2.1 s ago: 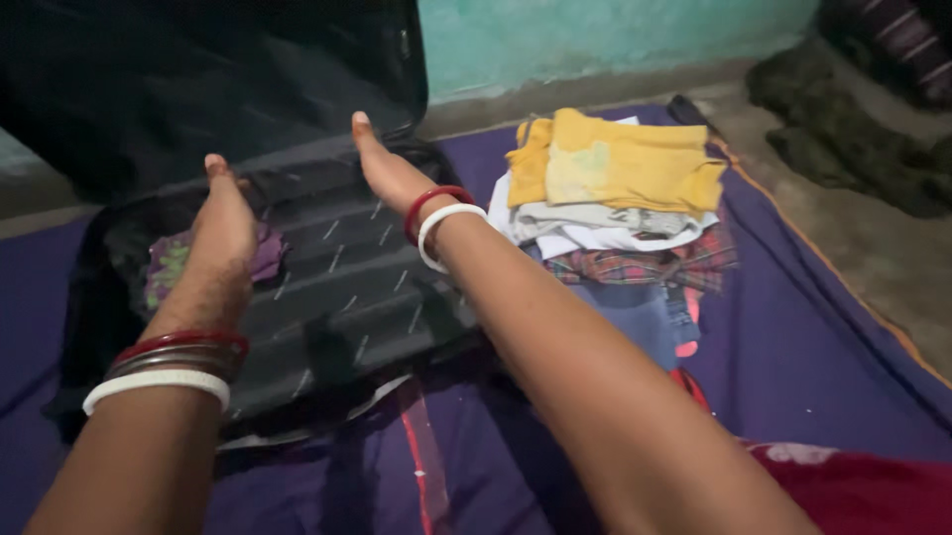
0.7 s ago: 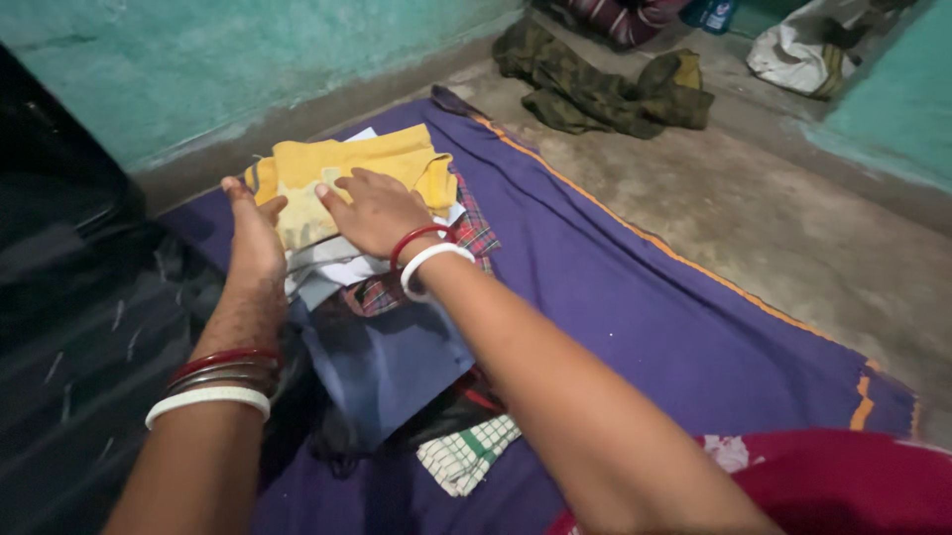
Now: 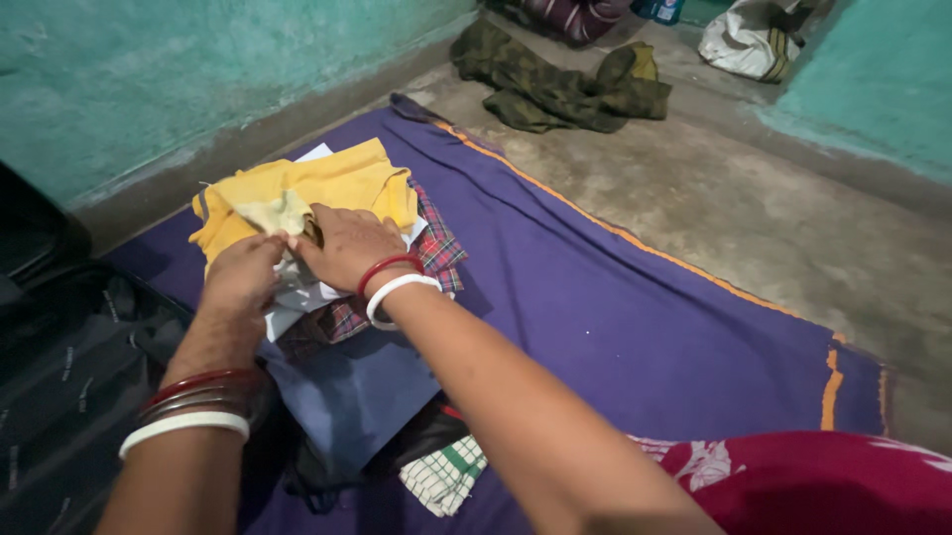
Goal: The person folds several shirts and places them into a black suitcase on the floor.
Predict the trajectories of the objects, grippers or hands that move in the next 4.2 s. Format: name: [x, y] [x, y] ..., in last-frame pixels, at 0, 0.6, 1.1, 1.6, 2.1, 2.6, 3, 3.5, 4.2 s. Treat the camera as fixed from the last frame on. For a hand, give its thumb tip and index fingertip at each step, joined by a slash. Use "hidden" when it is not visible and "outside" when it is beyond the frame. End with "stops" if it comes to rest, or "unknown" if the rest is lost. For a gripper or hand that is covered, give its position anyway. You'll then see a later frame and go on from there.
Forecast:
yellow short-sleeved T-shirt: [305, 198] [166, 149] outside outside outside outside outside outside outside
left hand: [276, 229]/[284, 244] [44, 112]/[82, 83] outside outside outside outside outside outside outside
right hand: [289, 241]/[315, 217] [160, 118]/[203, 145] outside outside outside outside outside outside outside

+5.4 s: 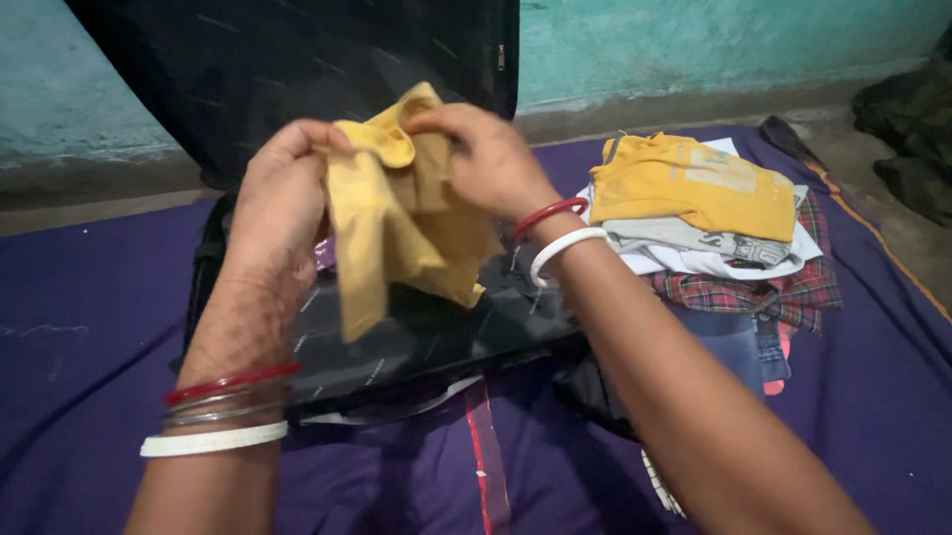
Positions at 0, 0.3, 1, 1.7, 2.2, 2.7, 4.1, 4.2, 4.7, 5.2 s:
yellow short-sleeved T-shirt: [402, 208] [378, 211] [425, 245] [335, 212] [368, 192] [298, 144] [382, 275] stops
left hand: [323, 163]/[347, 140] [316, 148]/[315, 96] [361, 179]/[372, 139] [200, 157]/[150, 117] [222, 171]/[231, 202] [172, 153]/[177, 125] [298, 318]/[294, 302] [295, 307]/[288, 287] [316, 318]/[280, 300] [301, 326]/[320, 314]
right hand: [453, 148]/[408, 116] [414, 210]/[402, 184] [400, 164]/[415, 144] [494, 193]/[498, 175] [507, 101]/[502, 119] [496, 128]/[469, 107] [500, 283]/[501, 279] [498, 281]/[498, 272] [473, 320]/[476, 295] [496, 309]/[493, 312]

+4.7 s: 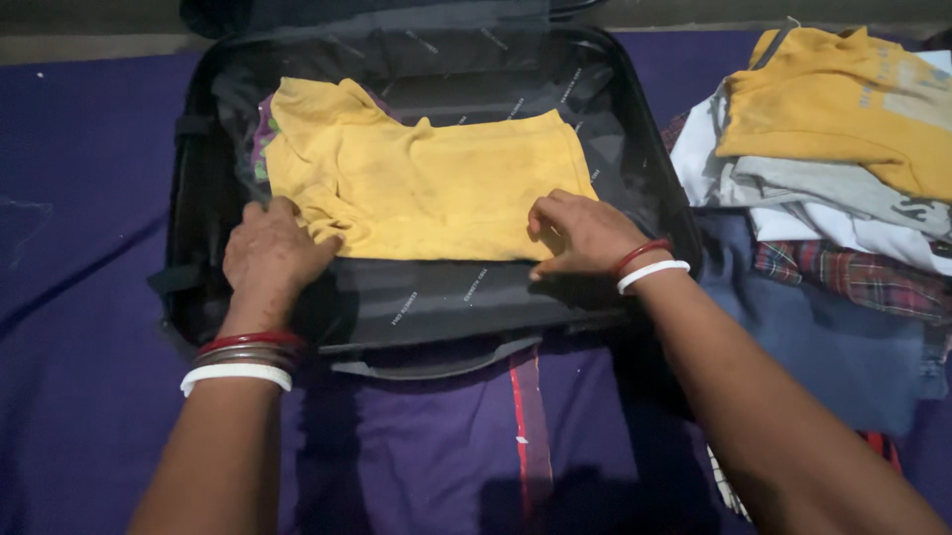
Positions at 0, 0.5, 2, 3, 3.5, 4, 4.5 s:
yellow short-sleeved T-shirt: [419, 186] [425, 189] [436, 201] [435, 209] [435, 203] stops
left hand: [333, 239]/[285, 211] [314, 250]/[337, 234] [348, 233]/[341, 207] [286, 227]/[279, 207] [262, 181]/[281, 211] [305, 263]/[297, 244] [308, 279]/[308, 242]
right hand: [537, 264]/[544, 230] [564, 248]/[559, 251] [352, 241]/[340, 183] [369, 216]/[375, 198] [363, 210]/[368, 221] [384, 257]/[377, 251] [383, 266]/[370, 250]

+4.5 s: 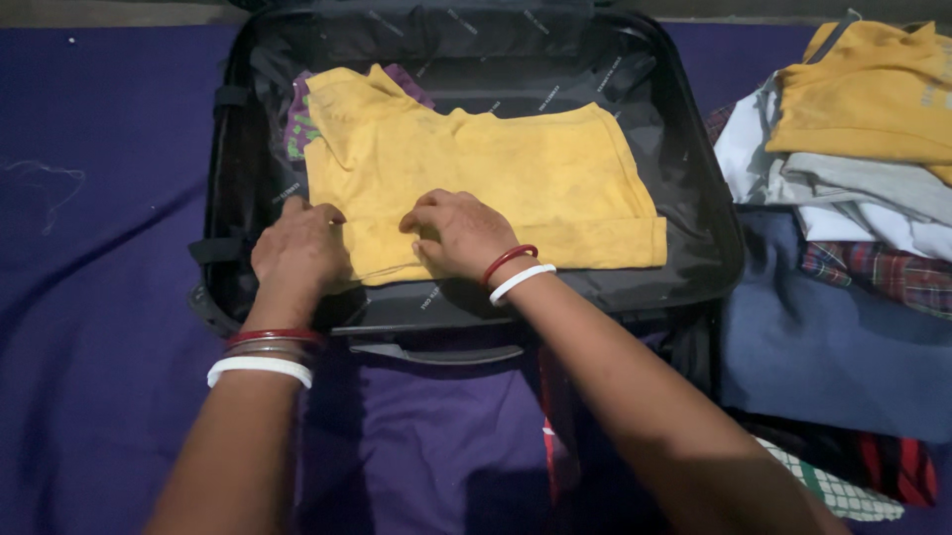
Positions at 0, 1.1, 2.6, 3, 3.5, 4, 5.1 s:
yellow short-sleeved T-shirt: [470, 183] [477, 185] [466, 208] [452, 206] [444, 206] [477, 213] [476, 247]
left hand: [340, 258]/[342, 220] [369, 277]/[371, 240] [418, 143]/[431, 126] [401, 132]/[417, 91] [374, 148]/[379, 103] [339, 134]/[340, 124] [344, 242]/[357, 228]
right hand: [417, 249]/[404, 231] [540, 250]/[538, 251] [523, 146]/[519, 123] [542, 129]/[521, 91] [568, 147]/[552, 93] [614, 145]/[603, 118] [600, 198]/[613, 194]

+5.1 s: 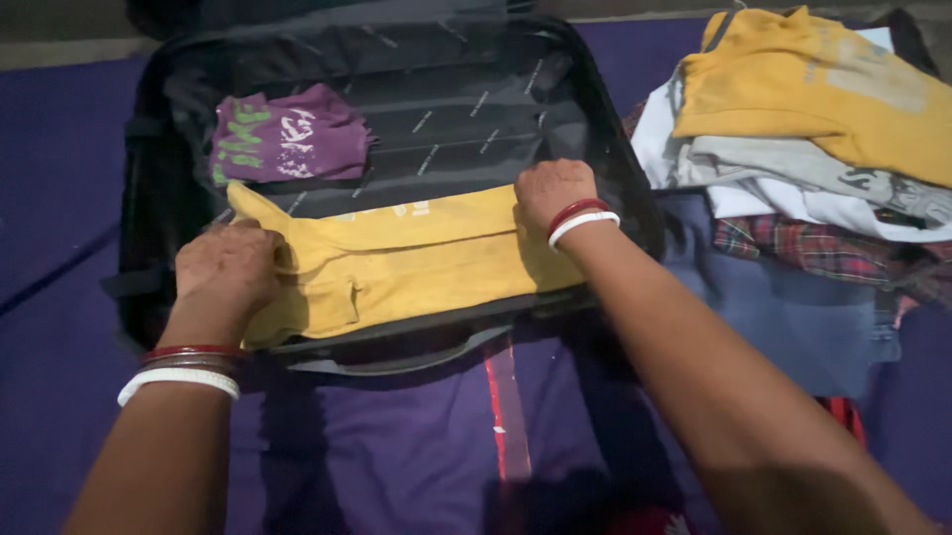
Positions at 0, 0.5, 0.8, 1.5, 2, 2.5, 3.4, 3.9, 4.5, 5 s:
left hand: [268, 273]/[282, 257] [280, 251]/[276, 224] [263, 266]/[264, 228] [261, 261]/[253, 231] [247, 284]/[252, 213] [231, 268]/[212, 218] [232, 234]/[203, 226] [222, 231]/[192, 207] [366, 182]/[351, 183] [517, 193]/[500, 193]
right hand: [518, 207]/[531, 202] [307, 271]/[303, 218] [310, 242]/[310, 235] [335, 261]/[333, 252] [316, 254]/[331, 252] [320, 260]/[335, 256] [422, 218]/[412, 205] [424, 198]/[424, 184] [516, 178]/[526, 164] [558, 194]/[571, 185]

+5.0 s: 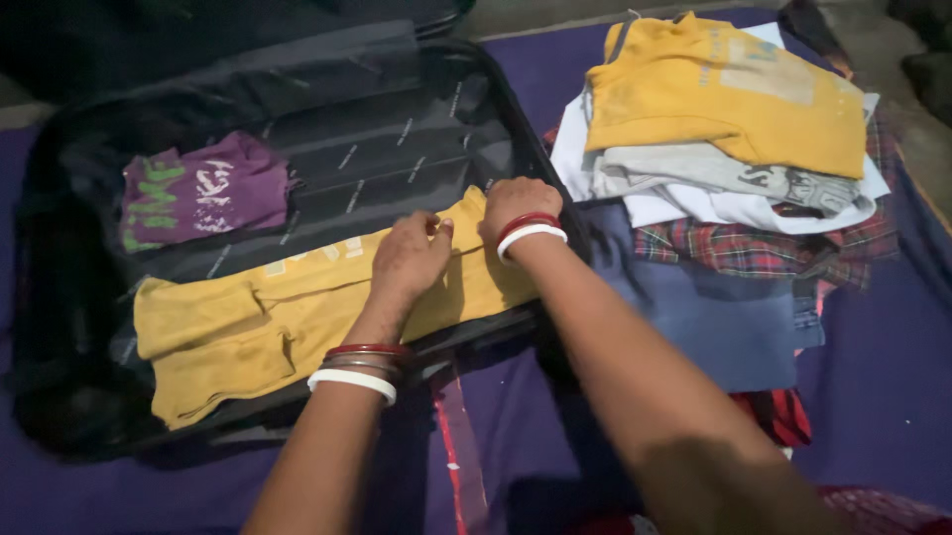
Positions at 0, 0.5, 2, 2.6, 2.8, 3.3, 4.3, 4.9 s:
yellow short-sleeved T-shirt: [330, 305] [331, 287] [306, 306] [301, 304] [299, 307] [300, 307] [291, 309] [278, 303]
left hand: [447, 222]/[434, 222] [455, 199]/[455, 217] [403, 251]/[403, 215] [389, 225]/[361, 225] [398, 228]/[370, 233] [404, 213]/[403, 188] [425, 236]/[405, 230] [310, 243]/[328, 212]
right hand: [489, 218]/[502, 207] [476, 209]/[488, 208] [416, 289]/[431, 283] [429, 265]/[431, 262] [419, 290]/[421, 280] [428, 256]/[430, 254] [422, 277]/[428, 254] [327, 310]/[326, 289]

